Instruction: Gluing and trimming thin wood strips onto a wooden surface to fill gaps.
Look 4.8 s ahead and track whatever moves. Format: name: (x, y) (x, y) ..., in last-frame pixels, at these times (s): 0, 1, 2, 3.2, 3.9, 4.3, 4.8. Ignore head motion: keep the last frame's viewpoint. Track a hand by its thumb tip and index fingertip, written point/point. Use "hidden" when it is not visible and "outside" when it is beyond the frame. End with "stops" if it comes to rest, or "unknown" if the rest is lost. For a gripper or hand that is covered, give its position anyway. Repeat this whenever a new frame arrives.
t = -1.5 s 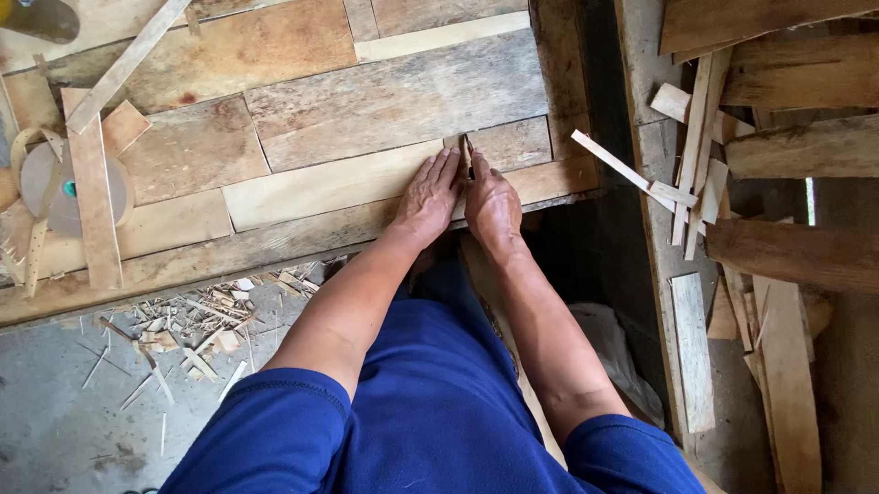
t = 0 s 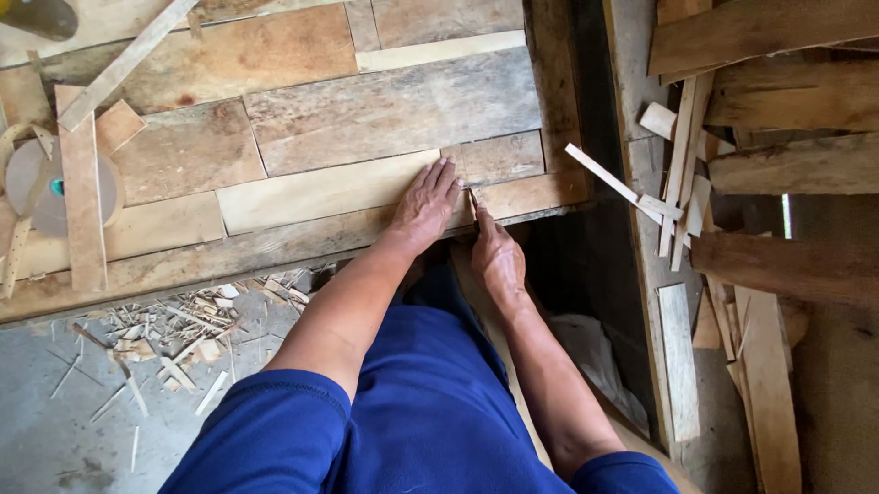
red-handled utility knife: (475, 209) (466, 164) (476, 202) (467, 163) (468, 161) (476, 197) (489, 213)
left hand: (451, 197)/(458, 177) (449, 192)/(449, 158) (449, 197)/(458, 173) (449, 190)/(449, 177) (451, 186)/(453, 156) (458, 184)/(455, 165) (454, 202)/(464, 179)
right hand: (483, 234)/(480, 208) (473, 192)/(477, 158) (486, 225)/(478, 194) (476, 190)/(477, 155) (502, 171)/(482, 151) (490, 213)/(480, 191) (494, 235)/(503, 202)

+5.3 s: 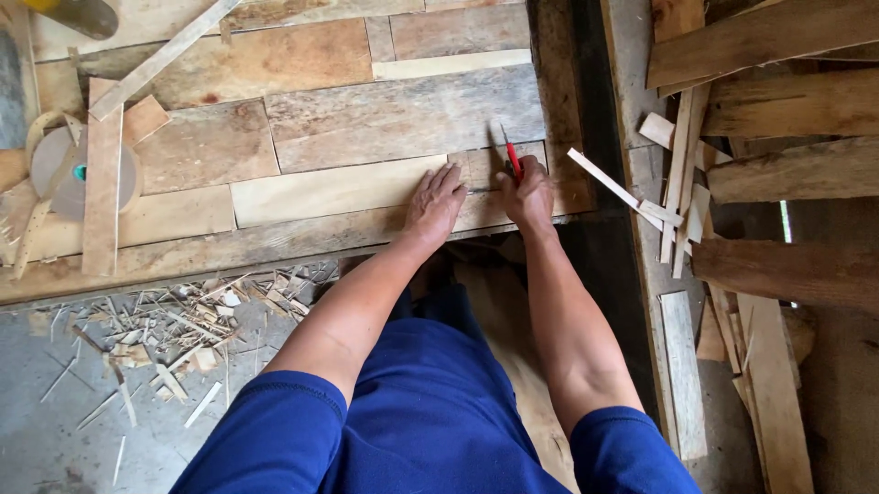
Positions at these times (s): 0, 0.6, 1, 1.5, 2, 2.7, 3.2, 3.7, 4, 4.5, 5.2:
red-handled utility knife: (512, 155) (509, 156) (508, 156) (513, 161) (548, 157) (541, 162) (540, 163) (539, 162) (540, 163) (545, 163) (527, 138)
small brown veneer offcut: (457, 163) (458, 169) (455, 168) (251, 194) (258, 193) stops
left hand: (459, 198)/(465, 186) (455, 177)/(450, 173) (456, 176)/(454, 184) (254, 197)/(262, 212) (464, 199)/(469, 171) (463, 211)/(474, 176) (455, 199)/(473, 173) (455, 199)/(474, 172) (453, 198)/(475, 177) (462, 207)/(471, 169) (456, 203)/(469, 147)
right hand: (501, 175)/(516, 169) (495, 180)/(517, 150) (496, 179)/(516, 149) (505, 179)/(518, 148) (546, 177)/(556, 153) (544, 182)/(550, 156) (541, 187)/(548, 158) (541, 188)/(547, 156) (541, 185)/(550, 156) (546, 182)/(554, 155) (534, 161)/(534, 132)

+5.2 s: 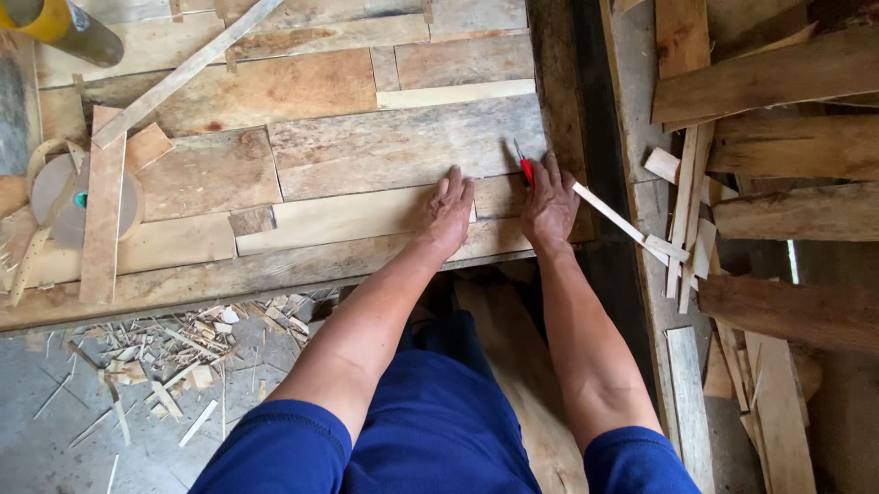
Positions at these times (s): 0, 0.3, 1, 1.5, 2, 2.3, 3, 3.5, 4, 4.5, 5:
red-handled utility knife: (525, 166) (521, 165) (519, 167) (518, 165) (518, 167) (517, 166) (519, 165) (583, 165) (553, 167) (543, 145) (540, 144)
left hand: (452, 229)/(466, 173) (460, 202)/(469, 179) (461, 200)/(469, 180) (450, 223)/(469, 184) (464, 202)/(471, 181) (450, 210)/(473, 182) (465, 201)/(476, 176) (476, 200)/(481, 192) (509, 187)/(517, 175) (497, 190)/(515, 178) (497, 188)/(514, 178)
right hand: (532, 189)/(532, 160) (534, 188)/(530, 158) (537, 196)/(532, 160) (536, 198)/(532, 160) (533, 196)/(531, 159) (534, 194)/(530, 159) (534, 191)/(532, 160) (570, 184)/(578, 172) (553, 185)/(562, 152) (544, 168)/(552, 137) (542, 167)/(549, 137)

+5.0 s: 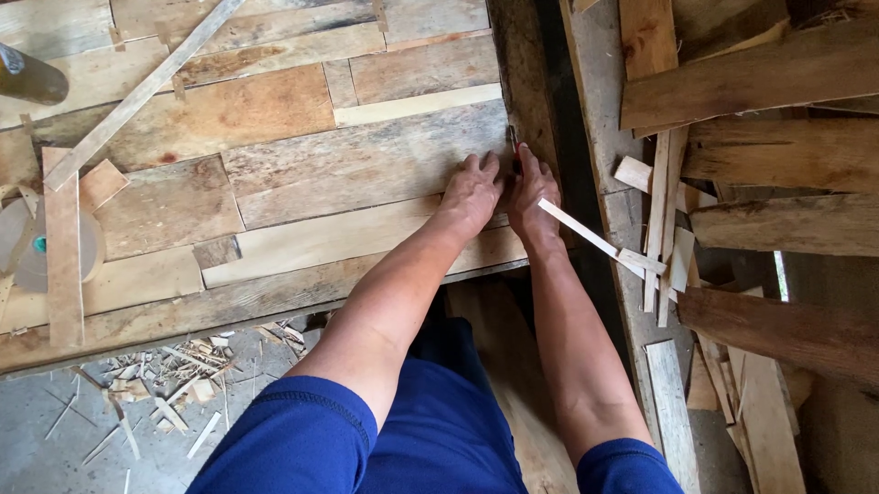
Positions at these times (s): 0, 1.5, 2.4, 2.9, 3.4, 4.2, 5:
red-handled utility knife: (515, 151) (515, 157) (522, 164) (523, 175) (527, 176) (525, 175) (521, 159)
left hand: (474, 199)/(492, 186) (472, 195)/(485, 176) (497, 175)/(501, 146) (482, 183)/(508, 157) (483, 181)/(510, 157) (483, 191)/(508, 156) (469, 196)/(507, 174)
right hand: (519, 175)/(524, 142) (521, 183)/(522, 148) (526, 199)/(527, 159) (527, 205)/(530, 169) (542, 200)/(536, 169) (540, 211)/(536, 164) (531, 190)/(532, 153)

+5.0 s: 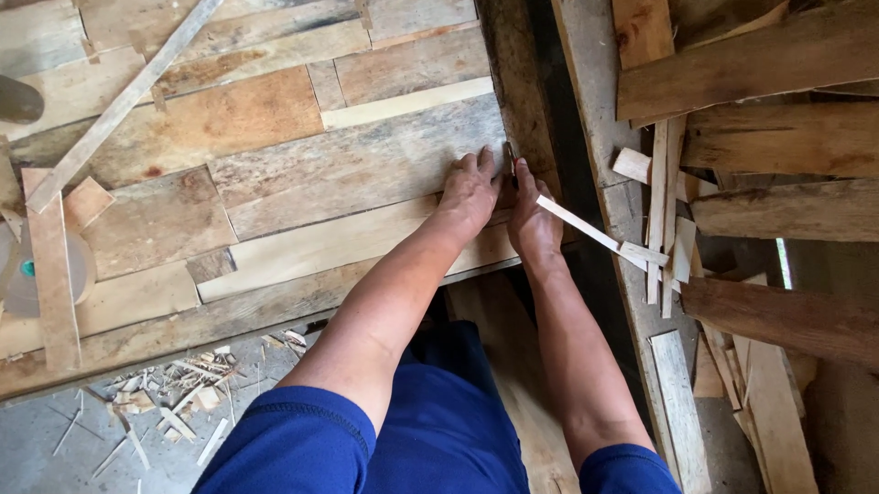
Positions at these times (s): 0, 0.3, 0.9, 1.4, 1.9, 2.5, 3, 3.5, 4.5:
red-handled utility knife: (512, 165) (514, 172) (521, 194) (538, 197) (531, 167) (531, 166) (514, 161) (510, 166) (528, 197)
right hand: (523, 195)/(522, 158) (525, 206)/(523, 167) (532, 221)/(526, 183) (544, 232)/(536, 191) (531, 201)/(517, 167) (536, 192)/(537, 152) (526, 192)/(526, 152) (522, 199)/(521, 161) (540, 223)/(537, 184)

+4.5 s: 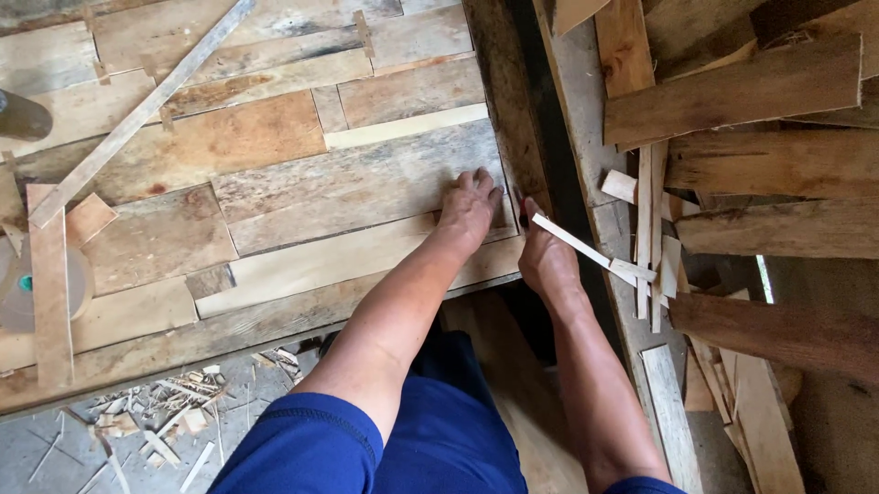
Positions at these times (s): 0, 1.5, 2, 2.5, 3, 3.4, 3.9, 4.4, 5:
red-handled utility knife: (523, 211) (507, 179) (515, 213) (542, 229) (535, 227) (551, 208) (557, 207) (557, 213) (566, 209)
left hand: (461, 212)/(498, 184) (477, 199)/(483, 163) (460, 217)/(496, 185) (456, 206)/(497, 176) (452, 214)/(506, 181) (462, 215)/(507, 184) (453, 213)/(469, 198) (425, 258)/(415, 218) (382, 268)/(366, 231)
right hand: (535, 236)/(531, 198) (515, 204)/(516, 171) (535, 244)/(524, 208) (538, 256)/(526, 220) (528, 259)/(521, 218) (525, 232)/(538, 206) (532, 225)/(543, 204) stops

